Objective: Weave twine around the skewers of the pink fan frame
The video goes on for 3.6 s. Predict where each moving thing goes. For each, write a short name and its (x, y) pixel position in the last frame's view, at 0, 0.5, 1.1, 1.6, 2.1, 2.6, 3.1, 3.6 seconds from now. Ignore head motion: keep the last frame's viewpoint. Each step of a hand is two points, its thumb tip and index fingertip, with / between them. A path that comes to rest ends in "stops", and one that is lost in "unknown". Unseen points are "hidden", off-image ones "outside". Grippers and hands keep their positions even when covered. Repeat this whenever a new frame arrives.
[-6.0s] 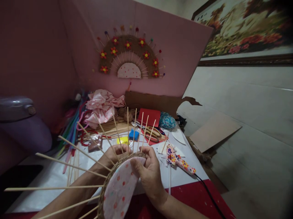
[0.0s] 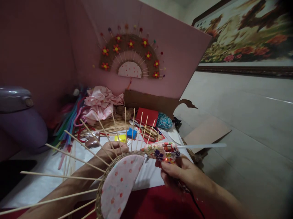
pink polka-dot fan frame with skewers: (119, 182) (117, 183) (117, 182) (118, 183) (128, 182) (133, 182) (139, 180) (141, 181)
floral hot glue gun: (165, 153) (153, 150) (151, 146) (150, 144) (155, 147) (165, 155) (167, 155) (168, 157)
left hand: (130, 146)/(127, 150) (130, 146)/(127, 150) (129, 146)/(126, 150) (130, 148)/(129, 150) (130, 149)/(132, 147) (129, 150)/(136, 146) (134, 157)/(141, 148) (134, 159)/(142, 150)
right hand: (161, 163)/(168, 186) (148, 159)/(159, 183) (148, 156)/(160, 176) (146, 155)/(158, 173) (154, 157)/(166, 178) (161, 162)/(171, 182) (163, 161)/(172, 183) (164, 164)/(173, 185)

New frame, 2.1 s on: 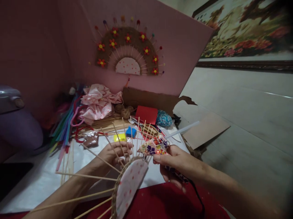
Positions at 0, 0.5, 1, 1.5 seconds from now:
pink polka-dot fan frame with skewers: (129, 183) (134, 183) (140, 180) (141, 181)
floral hot glue gun: (156, 147) (165, 155) (167, 155) (169, 156)
left hand: (130, 149)/(131, 146) (129, 150)/(136, 145) (134, 157)/(141, 148) (134, 160)/(142, 150)
right hand: (154, 157)/(168, 179) (162, 162)/(173, 182) (164, 161)/(173, 183) (165, 163)/(174, 185)

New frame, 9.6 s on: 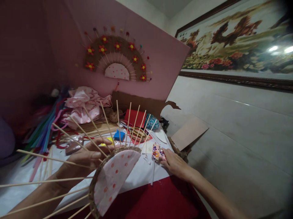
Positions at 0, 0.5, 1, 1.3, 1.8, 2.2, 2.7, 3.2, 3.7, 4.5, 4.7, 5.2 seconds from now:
pink polka-dot fan frame with skewers: (114, 177) (111, 172) (115, 174) (111, 180) (110, 181) (110, 181) (112, 181) (119, 175) (120, 173) (119, 176) (118, 178) (119, 180)
left hand: (102, 154)/(109, 142) (95, 148)/(103, 136) (102, 145)/(108, 136) (108, 148)/(107, 147) (110, 152)/(108, 153) (111, 151)/(109, 151) (113, 151)/(111, 150) (112, 148)/(114, 150) (112, 156)/(119, 149) (117, 152)/(120, 149) (116, 154)/(118, 150) (115, 157)/(118, 154)
right hand: (162, 160)/(161, 151) (130, 154)/(122, 152) (121, 153)/(118, 151) (116, 160)/(113, 159) (115, 164)/(111, 163) (115, 163)/(111, 164) (116, 163)/(113, 164) (123, 155)/(121, 155) (125, 152)/(122, 152) (123, 156)/(121, 157) (122, 157)/(120, 159) (124, 160)/(120, 161)

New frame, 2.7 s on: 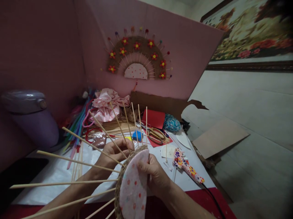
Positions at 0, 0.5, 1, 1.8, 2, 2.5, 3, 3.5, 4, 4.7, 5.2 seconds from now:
pink polka-dot fan frame with skewers: (133, 183) (140, 178) (141, 175) (140, 179) (139, 180) (140, 183) (139, 184) (139, 183) (139, 184) (153, 145) (160, 127)
left hand: (133, 151)/(131, 150) (132, 148)/(134, 149) (133, 156)/(139, 150) (137, 152)/(140, 150) (136, 154)/(138, 150) (136, 157)/(138, 155) (135, 157)/(137, 154) (135, 157)/(135, 153) (135, 153)/(136, 149) (132, 147)/(127, 147) (138, 155)/(137, 144)
right hand: (137, 164)/(134, 164) (143, 156)/(141, 156) (146, 153)/(142, 153) (143, 157)/(141, 157) (142, 159)/(140, 160) (144, 162)/(140, 162) stops

